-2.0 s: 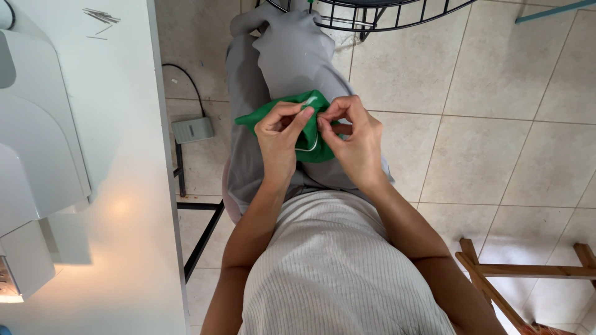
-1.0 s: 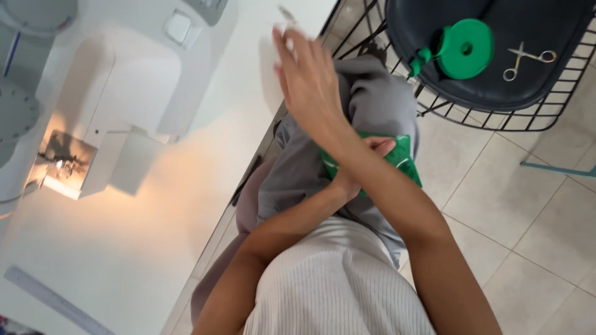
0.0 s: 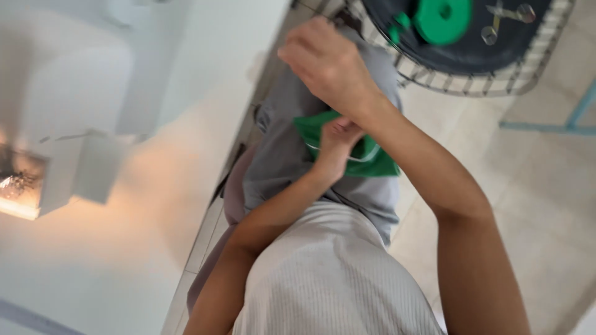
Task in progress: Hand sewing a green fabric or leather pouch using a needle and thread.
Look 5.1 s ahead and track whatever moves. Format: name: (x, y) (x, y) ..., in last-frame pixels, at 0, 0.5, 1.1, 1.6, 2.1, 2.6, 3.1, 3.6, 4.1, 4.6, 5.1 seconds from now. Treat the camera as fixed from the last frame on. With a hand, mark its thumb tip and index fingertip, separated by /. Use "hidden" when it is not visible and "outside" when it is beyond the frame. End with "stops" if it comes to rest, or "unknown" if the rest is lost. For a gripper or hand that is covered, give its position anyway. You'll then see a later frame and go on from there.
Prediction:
green fabric pouch: (354, 147) (350, 142) (359, 141) (360, 143) (357, 143) (365, 160) (342, 156) (352, 150) (354, 150) (354, 148) (349, 146)
thin metal sewing pin: (309, 103) (373, 139) (381, 143) (373, 145) hidden hidden hidden hidden hidden hidden hidden
left hand: (367, 128)/(368, 122) (364, 131)/(363, 124) (371, 130)/(372, 123) (372, 135)/(373, 127) (366, 134)/(367, 127) (361, 154)/(361, 150) (356, 157)/(347, 152) (363, 158)/(363, 156) (367, 161)/(367, 158) (368, 161)/(367, 159) (367, 160)/(374, 159)
right hand: (290, 55)/(283, 52) (378, 140)/(382, 137) (384, 147)/(382, 147) (379, 148)/(379, 146) (377, 149)/(379, 148) (381, 154)/(383, 131) (357, 147)/(358, 153) (380, 154)/(381, 158) (387, 147)/(388, 155) (388, 147)/(389, 149) (387, 148)/(389, 154)

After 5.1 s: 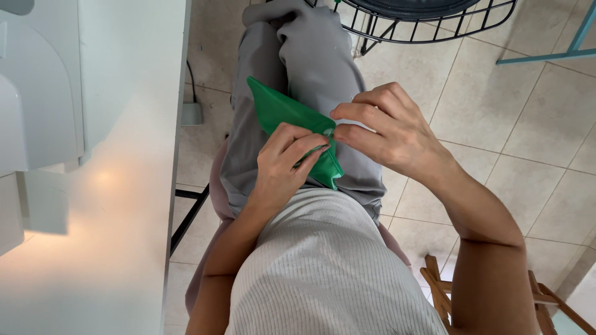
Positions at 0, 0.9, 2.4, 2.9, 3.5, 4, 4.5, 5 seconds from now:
green fabric pouch: (296, 127) (299, 132) (299, 132) (306, 136) (308, 138) (308, 136) (302, 137) (278, 147)
left hand: (323, 139)/(328, 137) (330, 156)/(323, 143) (325, 147)/(319, 142) (333, 153)/(330, 141) (338, 154)/(333, 141) (331, 144)/(327, 137) (327, 140)/(322, 135) (293, 149)/(286, 142)
right hand: (334, 123)/(340, 130) (339, 135)/(342, 145) (337, 136)/(327, 138) (351, 129)/(349, 136) (345, 136)/(360, 142) (340, 136)/(336, 122) (335, 136)/(340, 119) (158, 15)/outside

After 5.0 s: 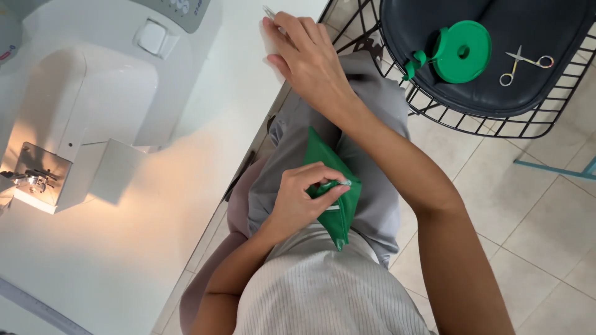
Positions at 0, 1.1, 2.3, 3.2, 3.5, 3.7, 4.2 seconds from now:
green fabric pouch: (332, 186) (336, 189) (351, 186) (338, 188) (322, 173) (332, 193) (337, 182)
left hand: (344, 191)/(341, 184) (346, 180)/(344, 179) (365, 190)/(363, 188) (321, 176)/(325, 188) (276, 175)/(287, 186) (325, 237)/(295, 180) (333, 195)/(331, 196)
right hand: (270, 54)/(268, 23) (354, 193)/(355, 190) (360, 192)/(363, 193) (411, 220)/(395, 187) (347, 200)/(360, 190) (361, 193)/(365, 192) (358, 198)/(365, 194)

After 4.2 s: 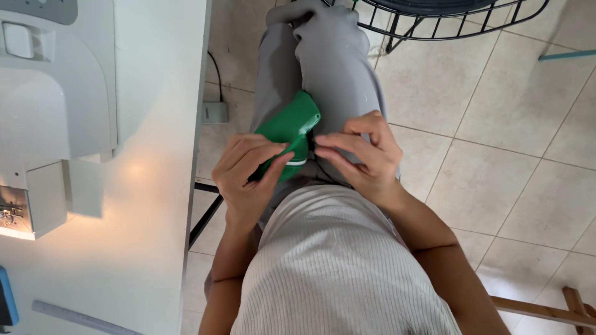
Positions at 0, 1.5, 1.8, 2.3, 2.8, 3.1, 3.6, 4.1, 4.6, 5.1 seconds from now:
green fabric pouch: (289, 133) (294, 150) (295, 149) (293, 146) (291, 148) (290, 152) (314, 173) (332, 214) (338, 164) (337, 171)
left hand: (289, 148)/(287, 149) (273, 140)/(305, 142) (279, 154)/(305, 146) (298, 163)/(285, 147) (305, 170)/(283, 160) (307, 156)/(288, 147) (307, 180)/(306, 178) (317, 200)/(307, 190) (331, 118)/(330, 118) (325, 127)/(335, 133)
right hand: (317, 143)/(321, 137) (308, 134)/(309, 149) (305, 130)/(304, 143) (308, 133)/(306, 147) (302, 156)/(308, 158) (309, 161)/(311, 152) (326, 181)/(333, 176) (336, 193)/(340, 184) (345, 116)/(347, 115) (353, 131)/(348, 133)

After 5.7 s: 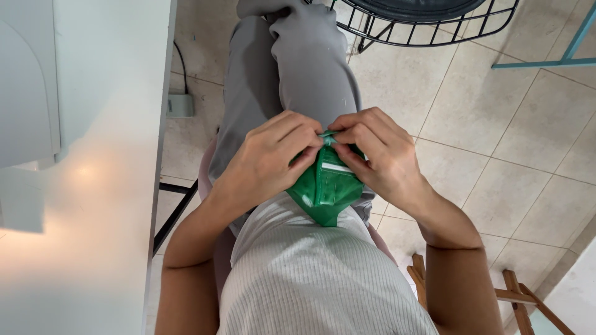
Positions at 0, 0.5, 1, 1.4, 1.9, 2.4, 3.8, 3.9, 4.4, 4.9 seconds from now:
green fabric pouch: (325, 181) (326, 181) (327, 182) (328, 183) (330, 183) (334, 182) (334, 181) (335, 182) (342, 193) (318, 187)
left hand: (319, 132)/(318, 144) (315, 136)/(318, 123) (318, 154)/(315, 141) (321, 144)/(320, 137) (326, 142)/(330, 135) (328, 144)/(328, 140) (324, 142)/(324, 139) (326, 146)/(324, 142) (332, 160)/(333, 153) (317, 170)/(316, 167)
right hand: (335, 136)/(338, 138) (335, 133)/(340, 139) (340, 134)/(346, 141) (341, 134)/(345, 143) (344, 131)/(347, 145) (345, 135)/(349, 140) (343, 140)/(359, 102) (337, 155)/(347, 120) (350, 154)/(354, 148) (327, 164)/(330, 151)

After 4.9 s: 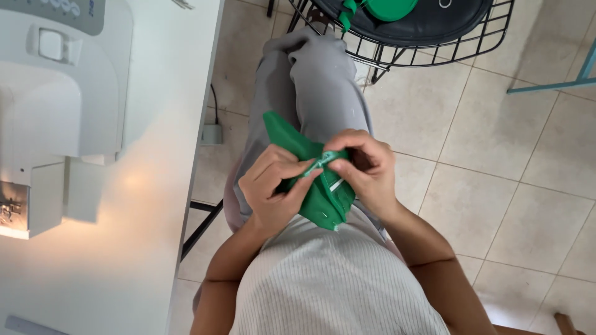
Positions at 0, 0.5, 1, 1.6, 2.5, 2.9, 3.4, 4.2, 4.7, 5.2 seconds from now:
green fabric pouch: (319, 181) (309, 172) (304, 155) (295, 145) (298, 147) (297, 148) (308, 138) (317, 138) (315, 139) (309, 142)
thin metal sewing pin: hidden hidden hidden (197, 15) hidden hidden (301, 141) (314, 134) (311, 137) (306, 137)
left hand: (317, 165)/(315, 161) (305, 149)/(302, 143) (300, 125)/(297, 123) (283, 127)/(280, 124) (285, 130)/(283, 127) (284, 131)/(282, 130) (302, 124)/(300, 125) (305, 130)/(305, 126) (305, 132)/(303, 126) (298, 133)/(298, 123)
right hand: (326, 162)/(330, 152) (311, 145)/(315, 140) (308, 128)/(313, 125) (221, 35)/(202, 16) (226, 18)/(215, 9) (229, 22)/(217, 20) (307, 146)/(305, 144) (324, 138)/(319, 135) (317, 136)/(324, 136) (309, 136)/(326, 140)

